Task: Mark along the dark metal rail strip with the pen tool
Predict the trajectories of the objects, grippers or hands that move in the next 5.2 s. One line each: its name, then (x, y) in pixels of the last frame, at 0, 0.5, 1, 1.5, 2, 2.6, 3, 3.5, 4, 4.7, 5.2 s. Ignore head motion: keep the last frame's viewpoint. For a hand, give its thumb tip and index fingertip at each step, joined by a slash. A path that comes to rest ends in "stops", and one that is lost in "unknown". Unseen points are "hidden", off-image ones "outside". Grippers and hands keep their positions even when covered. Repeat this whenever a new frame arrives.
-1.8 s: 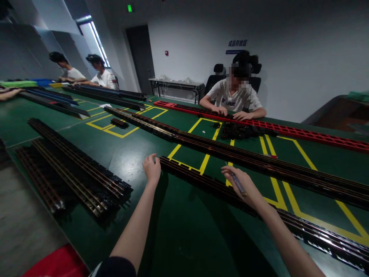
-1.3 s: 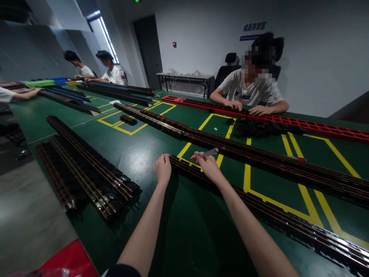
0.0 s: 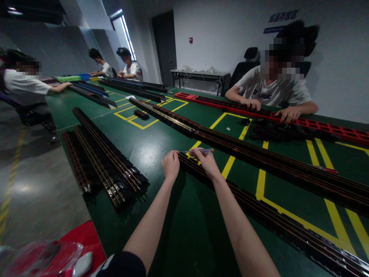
gray pen tool: (202, 152) (200, 152) (200, 153) (201, 154) (201, 154) (204, 153) (203, 153) (204, 153) (210, 152) (212, 155) (214, 156)
right hand: (193, 148)/(190, 151) (192, 150)/(189, 152) (192, 150)/(188, 154) (193, 149)/(190, 155) (193, 150)/(189, 154) (196, 149)/(191, 154) (193, 149)/(191, 155) (193, 149)/(192, 155) (200, 147)/(198, 156) (200, 151)/(200, 157) (203, 153)/(202, 157)

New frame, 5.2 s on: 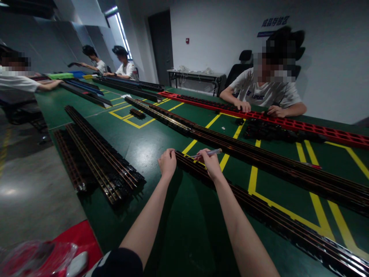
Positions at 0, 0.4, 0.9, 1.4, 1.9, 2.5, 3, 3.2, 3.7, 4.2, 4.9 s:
gray pen tool: (209, 154) (211, 154) (211, 153) (212, 154) (211, 154) (222, 158) (225, 161) (225, 161) (224, 158) (214, 152) (225, 160)
long dark metal rail strip: (253, 205) (253, 206) (253, 205) (254, 205) (254, 206) (260, 209) (262, 210) (262, 210) (262, 211) (261, 209) (268, 213)
left hand: (172, 151)/(175, 151) (172, 152)/(175, 151) (172, 152)/(175, 151) (172, 152)/(175, 151) (172, 152)/(175, 151) (184, 154)/(185, 153) (189, 157)/(191, 158) (189, 157)/(191, 159) (187, 157)/(190, 157) (184, 154)/(186, 152) (191, 158)/(193, 158)
right hand: (199, 150)/(198, 155) (202, 152)/(200, 155) (201, 152)/(200, 156) (202, 152)/(201, 156) (201, 152)/(200, 156) (210, 157)/(209, 162) (213, 159)/(211, 163) (215, 159)/(212, 163) (214, 157)/(212, 161) (205, 151)/(204, 155) (214, 156)/(213, 161)

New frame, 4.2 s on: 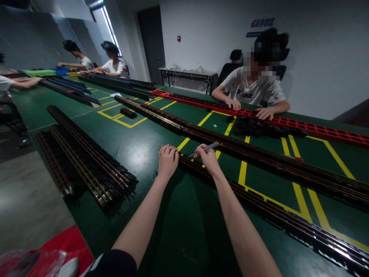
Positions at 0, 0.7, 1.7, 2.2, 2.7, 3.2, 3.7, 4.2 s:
gray pen tool: (205, 149) (215, 156) (218, 158) (221, 159) (221, 159) (225, 162) (232, 165) (236, 168)
long dark metal rail strip: (249, 200) (256, 203) (257, 204) (257, 204) (258, 204) (261, 207) (265, 208) (266, 209)
left hand: (177, 152)/(179, 150) (184, 156)/(186, 156) (189, 158)/(191, 159) (189, 158)/(191, 159) (188, 158)/(191, 158) (194, 161)/(195, 161) stops
right hand: (197, 148)/(196, 152) (205, 153)/(204, 158) (210, 157)/(207, 160) (212, 157)/(210, 161) (211, 157)/(209, 161) (213, 159)/(212, 163) (219, 162)/(218, 167) (223, 164)/(221, 168)

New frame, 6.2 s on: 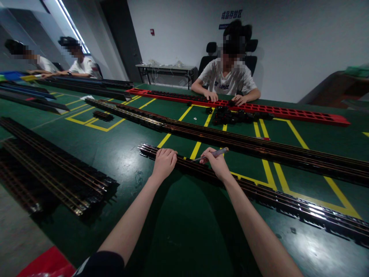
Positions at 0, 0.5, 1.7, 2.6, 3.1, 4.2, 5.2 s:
gray pen tool: (213, 155) (214, 154) (226, 159) (229, 159) (222, 155) (212, 152) (224, 157)
long dark metal rail strip: (242, 186) (244, 187) (251, 191) (251, 192) (247, 188) stops
left hand: (175, 154)/(178, 155) (185, 159)/(187, 158) (186, 159)/(188, 159) (186, 159)/(188, 159) (180, 155)/(182, 157) (185, 158)/(187, 156) (184, 158)/(186, 156)
right hand: (203, 153)/(203, 157) (203, 153)/(202, 158) (213, 155)/(213, 161) (218, 157)/(217, 162) (212, 154)/(210, 158) (203, 150)/(202, 155) (213, 154)/(212, 159)

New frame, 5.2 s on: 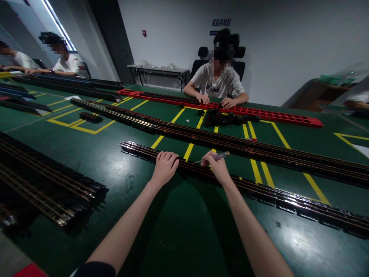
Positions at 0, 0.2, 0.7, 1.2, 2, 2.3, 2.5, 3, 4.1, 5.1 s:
gray pen tool: (215, 158) (216, 158) (216, 157) (213, 155) (196, 151) (199, 153) (202, 153) (205, 156) (210, 156) (205, 152)
long dark metal rail strip: (236, 185) (236, 185) (236, 186) (235, 185) (229, 180) stops
left hand: (177, 160)/(179, 158) (177, 160)/(179, 158) (177, 160)/(179, 158) (176, 159)/(178, 157) (173, 158)/(176, 155) (173, 157)/(176, 156) (174, 157)/(176, 157) (174, 157)/(176, 156) (174, 157)/(176, 156) (168, 155)/(170, 154)
right hand: (205, 156)/(203, 160) (206, 155)/(205, 160) (207, 155)/(205, 160) (204, 154)/(202, 159) (189, 150)/(186, 155) (189, 151)/(189, 156) (193, 152)/(192, 157) (195, 154)/(194, 158) (201, 154)/(200, 158) (195, 150)/(194, 157)

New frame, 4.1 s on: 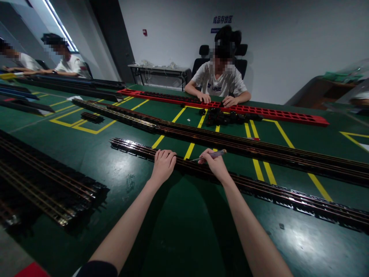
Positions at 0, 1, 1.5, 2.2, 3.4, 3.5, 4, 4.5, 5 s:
gray pen tool: (212, 155) (206, 152) (199, 151) (207, 153) (214, 155) (214, 155) (214, 155) (208, 153) (206, 154)
right hand: (202, 154)/(201, 158) (196, 150)/(195, 156) (189, 148)/(188, 155) (197, 150)/(197, 156) (205, 154)/(203, 158) (205, 154)/(203, 158) (205, 154)/(203, 158) (197, 152)/(196, 157) (194, 152)/(194, 158)

